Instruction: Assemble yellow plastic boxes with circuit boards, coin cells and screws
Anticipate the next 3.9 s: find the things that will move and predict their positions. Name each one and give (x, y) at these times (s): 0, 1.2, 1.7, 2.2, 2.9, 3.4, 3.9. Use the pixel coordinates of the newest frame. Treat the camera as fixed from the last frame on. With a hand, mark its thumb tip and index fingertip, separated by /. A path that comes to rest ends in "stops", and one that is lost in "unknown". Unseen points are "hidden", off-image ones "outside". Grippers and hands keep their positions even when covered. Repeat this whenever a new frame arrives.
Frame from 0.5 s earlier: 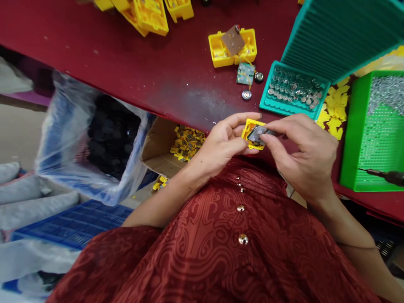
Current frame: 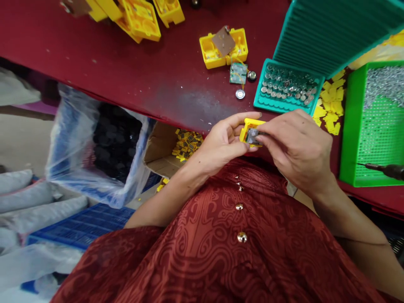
small yellow plastic box: (251, 132) (258, 136) (266, 130) (290, 142) (309, 146) stops
small circuit board: (253, 136) (259, 137) (266, 130) (290, 142) (308, 146) stops
grey electric screwdriver: (391, 171) (391, 171) (391, 171) outside outside outside outside
left hand: (262, 149)/(261, 118) (268, 134)/(262, 116) (275, 128)/(270, 110) (308, 143)/(295, 129) (333, 150)/(311, 138) stops
right hand: (259, 134)/(252, 134) (269, 131)/(261, 133) (284, 139)/(280, 132) outside outside outside outside

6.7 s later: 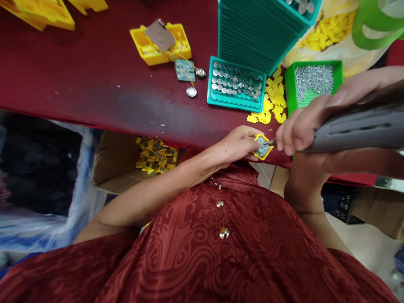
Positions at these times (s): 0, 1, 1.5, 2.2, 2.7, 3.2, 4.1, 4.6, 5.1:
small yellow plastic box: (262, 147) (216, 125) (215, 119) (213, 118) (208, 113) (206, 111) (215, 113) (207, 116) (215, 114)
small circuit board: (262, 147) (210, 123) hidden hidden hidden hidden hidden hidden hidden
silver coin cell: hidden hidden hidden hidden (241, 89) (208, 108) hidden hidden hidden
left hand: (261, 148)/(265, 151) (236, 130)/(227, 111) (212, 108)/(221, 109) (215, 109)/(221, 106) (212, 112)/(211, 102) (215, 118)/(213, 103) (221, 121)/(221, 101) (212, 112)/(213, 104) (215, 109)/(217, 102)

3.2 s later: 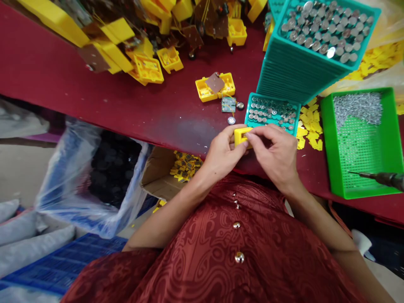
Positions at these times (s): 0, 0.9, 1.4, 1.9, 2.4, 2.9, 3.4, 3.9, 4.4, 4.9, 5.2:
small yellow plastic box: (242, 136) (249, 137) (244, 142) (250, 140) (254, 138) (257, 139) (264, 147) (269, 149) (266, 151) stops
silver coin cell: (246, 135) hidden hidden hidden hidden hidden (259, 142) (264, 145) (264, 145) (264, 146) (263, 148)
silver coin cell: hidden hidden hidden (295, 121) (256, 135) (259, 139) (263, 142) (268, 145) (268, 146) (267, 146) (266, 149)
left hand: (250, 143)/(249, 129) (255, 145)/(256, 128) (250, 139)/(249, 131) (252, 135)/(252, 129) (262, 143)/(257, 130) (261, 149)/(261, 131) (270, 149)/(266, 136) (279, 153)/(272, 140) (273, 147)/(270, 141) (276, 153)/(271, 139) (275, 154)/(271, 141)
right hand: (250, 134)/(245, 137) (254, 139)/(257, 133) (304, 123)/(303, 124) (291, 125)/(285, 125) (259, 135)/(258, 140) (262, 141)/(269, 142) (279, 139)/(283, 140) (278, 146)/(279, 149) (280, 147)/(279, 149) (297, 147)/(294, 150) (286, 145)/(279, 144)

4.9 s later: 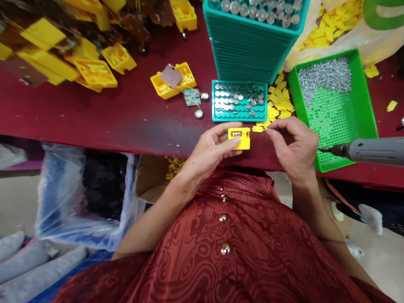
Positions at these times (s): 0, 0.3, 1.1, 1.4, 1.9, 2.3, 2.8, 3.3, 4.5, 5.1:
small yellow plastic box: (239, 138) (238, 140) (234, 137) (231, 136) (229, 135) (232, 134) (237, 135) (241, 142) (264, 151) (274, 163)
yellow battery cover: (258, 129) (256, 129) (251, 137) (251, 137) (248, 139) (249, 133) (241, 132) (240, 136) (264, 145) (274, 157)
silver coin cell: (234, 134) (233, 137) (229, 133) (226, 132) (224, 132) (228, 131) hidden hidden hidden hidden
silver coin cell: (237, 134) (236, 137) (232, 133) (229, 132) (227, 131) (231, 131) hidden hidden hidden hidden
left hand: (245, 139)/(242, 126) (244, 141)/(242, 128) (241, 136)/(238, 125) (238, 134)/(236, 124) (236, 134)/(233, 123) (240, 136)/(232, 120) (245, 138)/(241, 126) (246, 138)/(242, 133) (276, 152)/(271, 143) (287, 167)/(280, 156)
right hand: (268, 129)/(265, 133) (260, 129)/(255, 129) (260, 140)/(257, 138) (255, 135)/(252, 131) (249, 136)/(251, 138) (254, 132)/(253, 133) (243, 135)/(252, 135) (242, 137)/(245, 133) (373, 175)/outside (289, 162)/(292, 171)

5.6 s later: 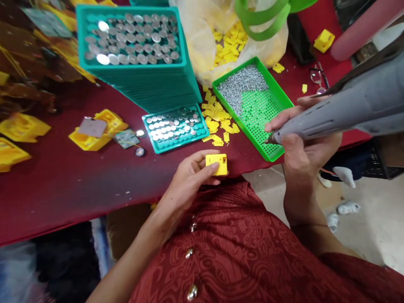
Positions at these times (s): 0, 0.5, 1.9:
small yellow plastic box: (217, 164) (225, 155) (221, 152)
grey electric screwdriver: (344, 109) hidden (337, 76)
yellow battery cover: (215, 160) (223, 151) (220, 148)
left hand: (228, 162)/(219, 154) (238, 158)/(225, 148) (231, 150)/(222, 144)

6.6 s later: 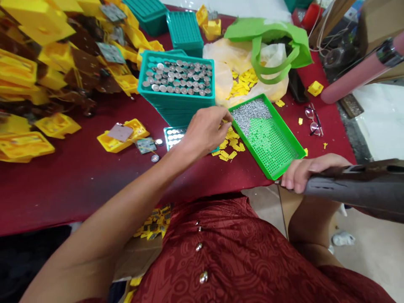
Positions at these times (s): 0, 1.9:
grey electric screwdriver: (357, 187) (354, 169)
left hand: (225, 125)/(230, 125) (236, 109)/(239, 105)

